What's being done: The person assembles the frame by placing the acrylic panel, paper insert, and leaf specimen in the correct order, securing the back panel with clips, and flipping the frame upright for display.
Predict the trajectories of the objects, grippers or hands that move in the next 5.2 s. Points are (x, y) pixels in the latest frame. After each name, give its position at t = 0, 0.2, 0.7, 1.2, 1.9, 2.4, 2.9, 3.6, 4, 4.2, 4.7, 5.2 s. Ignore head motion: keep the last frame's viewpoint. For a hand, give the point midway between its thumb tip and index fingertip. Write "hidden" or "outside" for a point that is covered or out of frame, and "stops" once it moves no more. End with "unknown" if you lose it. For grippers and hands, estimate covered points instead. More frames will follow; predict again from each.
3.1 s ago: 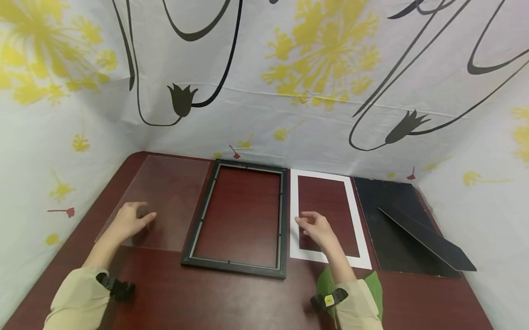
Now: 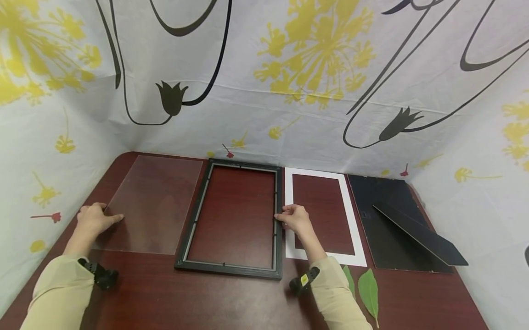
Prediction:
clear acrylic panel: (150, 201) (150, 201) (150, 201) (150, 201) (153, 202) (153, 201) (155, 201) (155, 202) (142, 200) (133, 198) (146, 203) (200, 214)
left hand: (115, 213) (114, 214) (111, 215) (114, 211) (121, 212) (121, 212) (122, 209) (127, 209) unknown
right hand: (283, 213) (283, 213) (282, 218) (282, 220) (282, 224) (282, 224) (281, 224) (283, 225) (283, 227) (282, 228) stops

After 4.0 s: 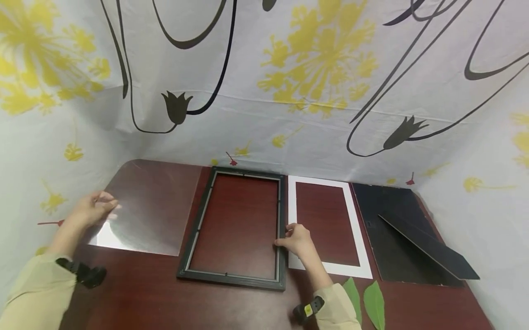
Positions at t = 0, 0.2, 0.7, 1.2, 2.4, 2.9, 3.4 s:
clear acrylic panel: (146, 206) (138, 205) (150, 210) (203, 220) (233, 219) (237, 219) (240, 218)

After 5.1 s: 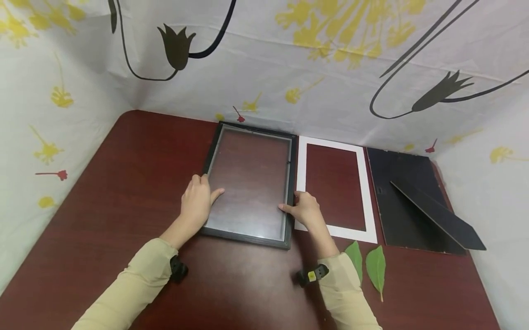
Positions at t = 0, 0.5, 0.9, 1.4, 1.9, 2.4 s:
left hand: (220, 184) (215, 180) (208, 180) (211, 184) (209, 189) (205, 184)

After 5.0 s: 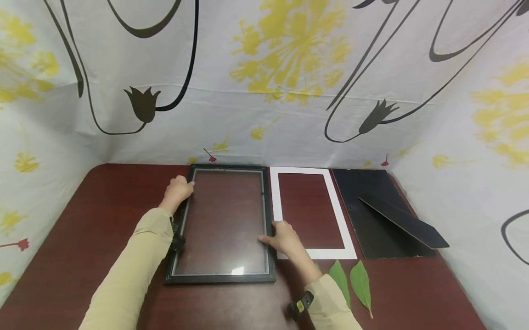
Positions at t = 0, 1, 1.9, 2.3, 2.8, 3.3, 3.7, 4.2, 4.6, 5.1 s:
clear acrylic panel: (224, 221) (223, 216) (223, 216) (223, 216) (240, 215) stops
black picture frame: (224, 221) (224, 221) (224, 221) (223, 216) (240, 215) stops
white paper mat insert: (308, 211) (307, 209) (311, 202) (313, 198) (270, 206) (253, 212) (244, 213) stops
left hand: (193, 184) (186, 220) (186, 219) (186, 220) (202, 221) (207, 219) stops
right hand: (271, 229) (345, 228) (350, 211) (355, 213) (311, 217) (293, 222) (284, 225) stops

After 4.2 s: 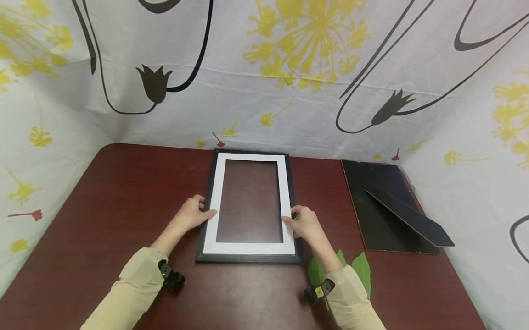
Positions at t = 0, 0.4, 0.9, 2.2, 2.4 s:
right hand: (291, 216) (292, 215) (294, 215) (296, 205) (295, 201)

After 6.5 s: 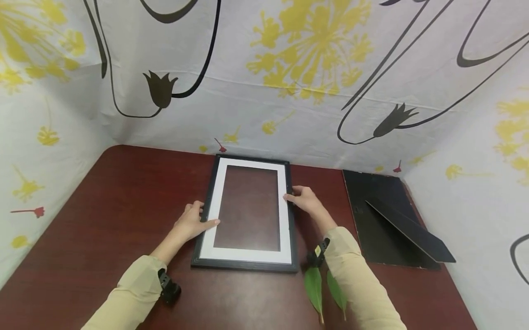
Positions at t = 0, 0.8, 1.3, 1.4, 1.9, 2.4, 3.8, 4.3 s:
green leaf: (313, 287) (313, 287) (313, 287) (313, 286) (312, 282) (313, 244) (253, 186) (243, 184)
right hand: (296, 191) (326, 251) (322, 267) (321, 266) (321, 262) (321, 227) (259, 172) (250, 169)

